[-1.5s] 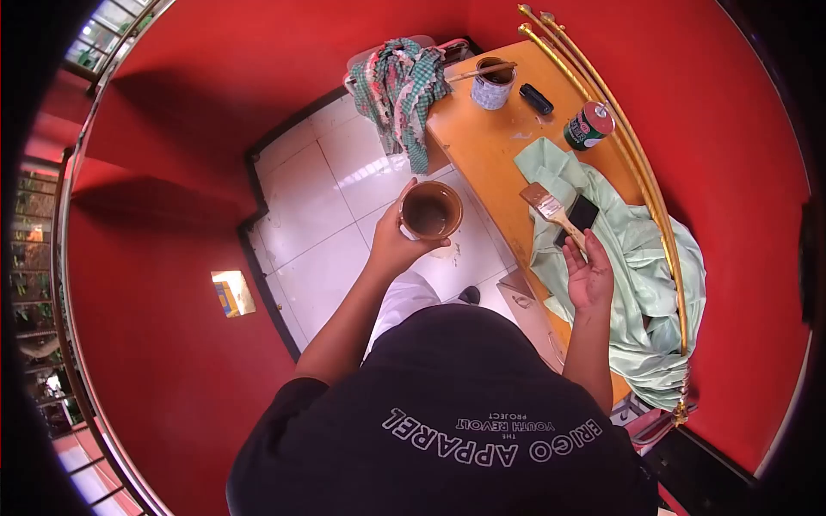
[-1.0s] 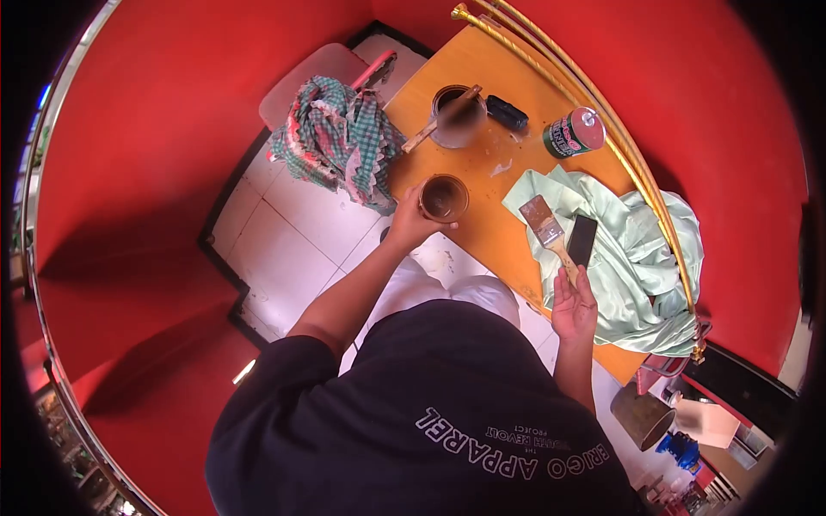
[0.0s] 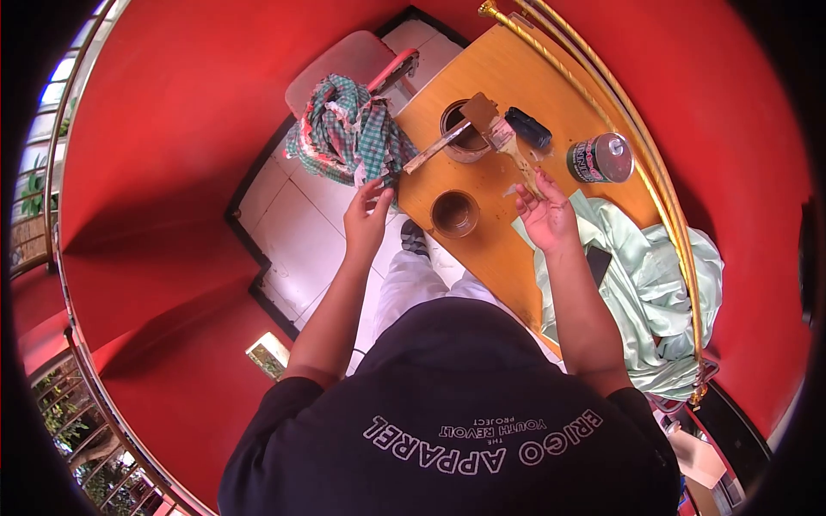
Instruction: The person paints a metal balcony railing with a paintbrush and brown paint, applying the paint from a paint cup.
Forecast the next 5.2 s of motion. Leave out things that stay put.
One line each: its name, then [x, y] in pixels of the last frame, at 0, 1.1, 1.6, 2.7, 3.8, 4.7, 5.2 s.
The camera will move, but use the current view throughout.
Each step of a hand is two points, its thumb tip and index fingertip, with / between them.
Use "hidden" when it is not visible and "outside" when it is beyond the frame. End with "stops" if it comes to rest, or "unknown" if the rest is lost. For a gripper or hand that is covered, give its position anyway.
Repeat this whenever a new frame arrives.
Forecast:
wooden-handled paintbrush: [503, 137] [509, 123] [518, 127] [485, 119] [478, 133] stops
wooden stir stick: [436, 146] [430, 135] [437, 126] [442, 117] stops
left hand: [391, 192]/[379, 181] [395, 169]/[393, 170] [419, 131]/[412, 125] [430, 116]/[417, 112] [366, 246]/[362, 236] [347, 289]/[339, 301] [358, 289]/[345, 273]
right hand: [542, 177]/[537, 171] [538, 165]/[535, 160] [549, 171]/[546, 166] [520, 155]/[518, 152] [505, 178]/[506, 165] [604, 219]/[596, 211] [587, 170]/[635, 161]

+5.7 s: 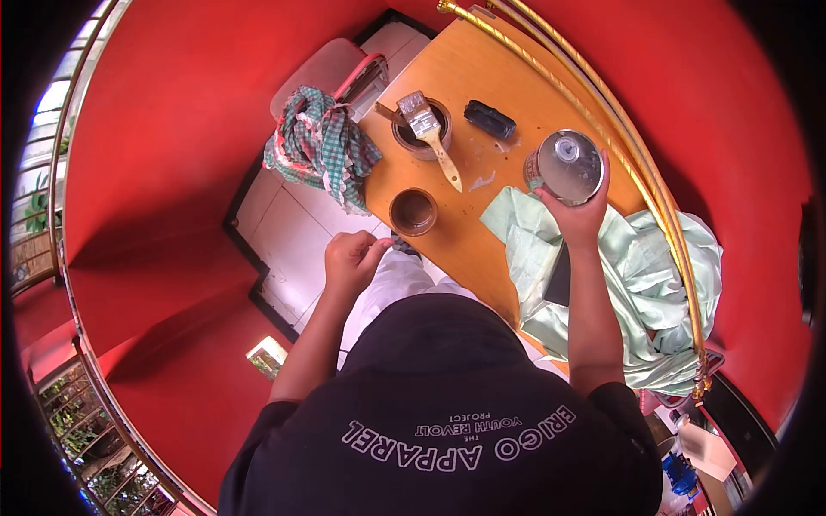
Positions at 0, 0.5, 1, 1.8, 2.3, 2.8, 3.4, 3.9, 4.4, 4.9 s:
plastic cup of brown paint: [413, 212] [413, 212] [399, 203] [390, 200] stops
metal thinner can with spout: [565, 168] [506, 238] [474, 247] [466, 242] [461, 239] [458, 236] [468, 249] [464, 256] [480, 259] [519, 235]
left hand: [391, 241]/[378, 244] [395, 255]/[375, 224] [399, 224]/[371, 182] [392, 216]/[362, 177] [366, 247]/[333, 219] [345, 276]/[327, 257] [341, 281]/[328, 264] [334, 294]/[321, 275] [347, 294]/[337, 275] [349, 302]/[340, 283]
right hand: [539, 190]/[600, 150] [481, 265]/[529, 219] [455, 268]/[488, 218] [453, 262]/[477, 213] [446, 259]/[475, 204] [446, 260]/[471, 203] [450, 277]/[492, 227] [445, 286]/[491, 231] [465, 286]/[507, 230] [498, 259]/[550, 215]

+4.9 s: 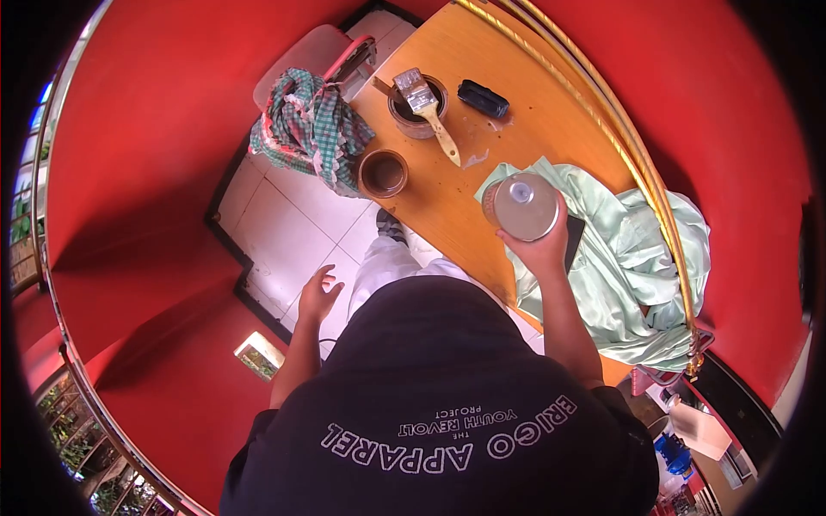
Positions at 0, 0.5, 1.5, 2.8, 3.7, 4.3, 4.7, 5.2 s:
wooden-handled paintbrush: [425, 106] [425, 106] [425, 106] [366, 154] [446, 152] [446, 167] [485, 176] [444, 192]
metal thinner can with spout: [521, 206] [507, 135] stops
left hand: [342, 287]/[332, 268] [338, 283]/[327, 264] [335, 274]/[326, 257] [368, 187]/[373, 174] [436, 178]/[455, 176] [437, 191]/[447, 190] [463, 229]/[455, 207] [434, 218]/[429, 216]
right hand: [500, 231]/[552, 186] [482, 155]/[533, 125] [438, 146]/[455, 133] [423, 202]/[444, 171] [418, 258]/[455, 172] [462, 234]/[470, 197] [477, 191]/[476, 194] [470, 223]/[469, 209]

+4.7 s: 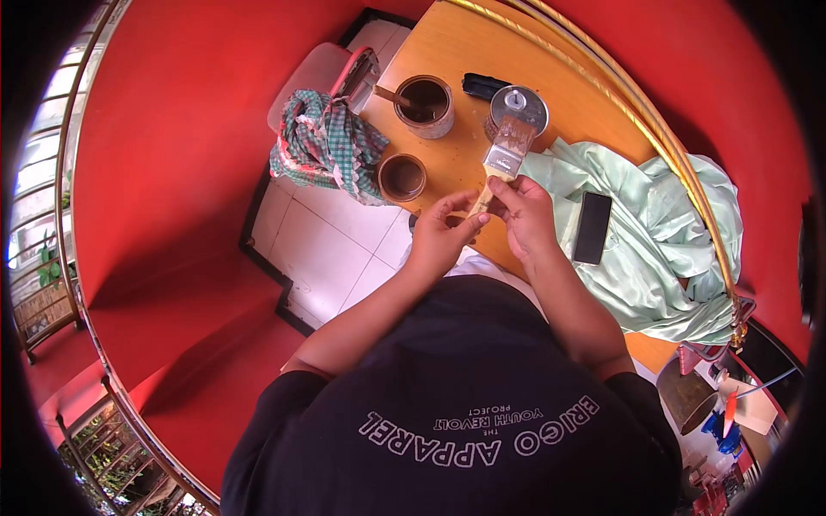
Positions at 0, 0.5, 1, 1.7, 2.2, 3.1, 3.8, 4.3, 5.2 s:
plastic cup of brown paint: [401, 178] [401, 178] [401, 178] [401, 178] [401, 178] [393, 179] [425, 17] [427, 44] [428, 41]
wooden-handled paintbrush: [501, 165] [464, 186] [463, 182] [464, 191] [434, 198] [293, 204] [309, 187] [300, 213] [289, 195]
left hand: [485, 221]/[475, 200] [458, 215]/[453, 213] [459, 216]/[453, 214] [449, 237]/[446, 227] [415, 247]/[408, 232] [296, 252]/[291, 239] [307, 237]/[300, 223] [305, 261]/[296, 248] [290, 243]/[286, 231]
right hand: [492, 180]/[492, 184] [494, 215]/[491, 200] [465, 219]/[455, 195] [470, 238]/[454, 210] [483, 213]/[477, 204] [388, 205]/[372, 143] [395, 38]/outside [413, 64]/[413, 8] [406, 51]/[425, 11]

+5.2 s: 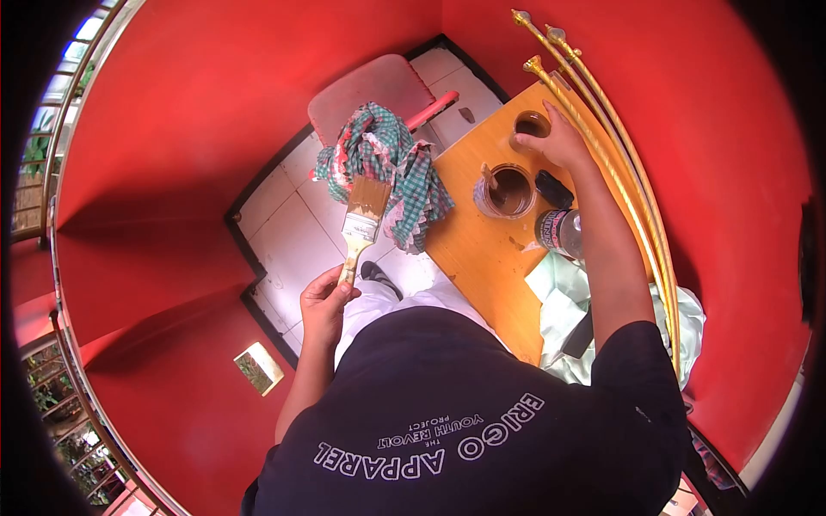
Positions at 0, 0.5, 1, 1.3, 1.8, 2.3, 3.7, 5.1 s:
wooden-handled paintbrush: [359, 232] [340, 192] [332, 188] [344, 188] [374, 200] [378, 203] [427, 229] [519, 263]
green checkered rag: [386, 168] [386, 168] [392, 173] [413, 191] [427, 203] [426, 201] [419, 198] [434, 210]
left hand: [347, 285]/[343, 268] [315, 236]/[319, 219] [296, 224]/[301, 208] [309, 226]/[315, 210] [339, 234]/[344, 220] [341, 241]/[346, 226] [382, 250]/[388, 237] [472, 270]/[477, 255]
right hand: [520, 138]/[546, 103] [626, 187]/[561, 151] [433, 220]/[438, 211] [479, 257]/[481, 261] [507, 261]/[519, 245] [488, 262]/[503, 249] [504, 267]/[505, 263] [511, 273]/[505, 262]

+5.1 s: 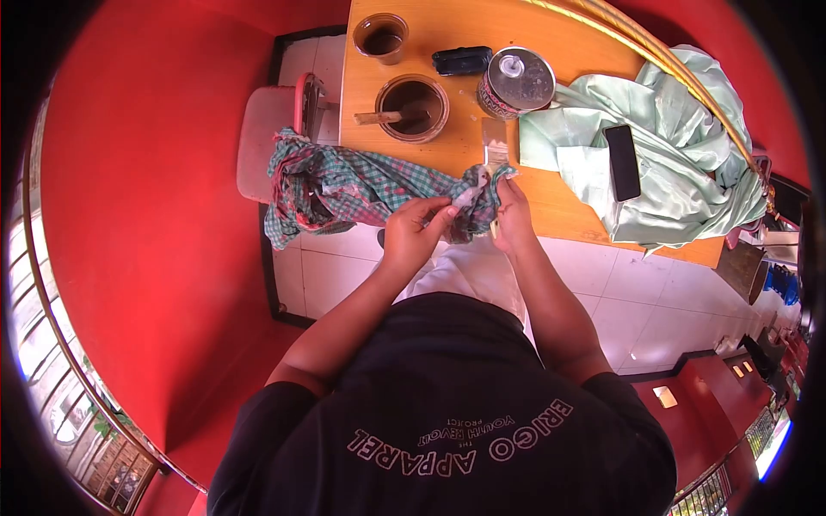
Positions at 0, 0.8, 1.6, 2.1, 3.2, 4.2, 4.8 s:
wooden-handled paintbrush: [496, 160] [471, 155] [471, 159] [478, 156] [479, 162] stops
left hand: [452, 211]/[445, 192] [455, 166]/[457, 179] [440, 171]/[443, 161] [475, 184]/[466, 170] stops
right hand: [496, 176]/[482, 171] [474, 180]/[465, 173] [485, 175]/[469, 169] [480, 174]/[474, 172] [490, 184]/[481, 188] [509, 196]/[511, 188] [497, 136]/[498, 83]

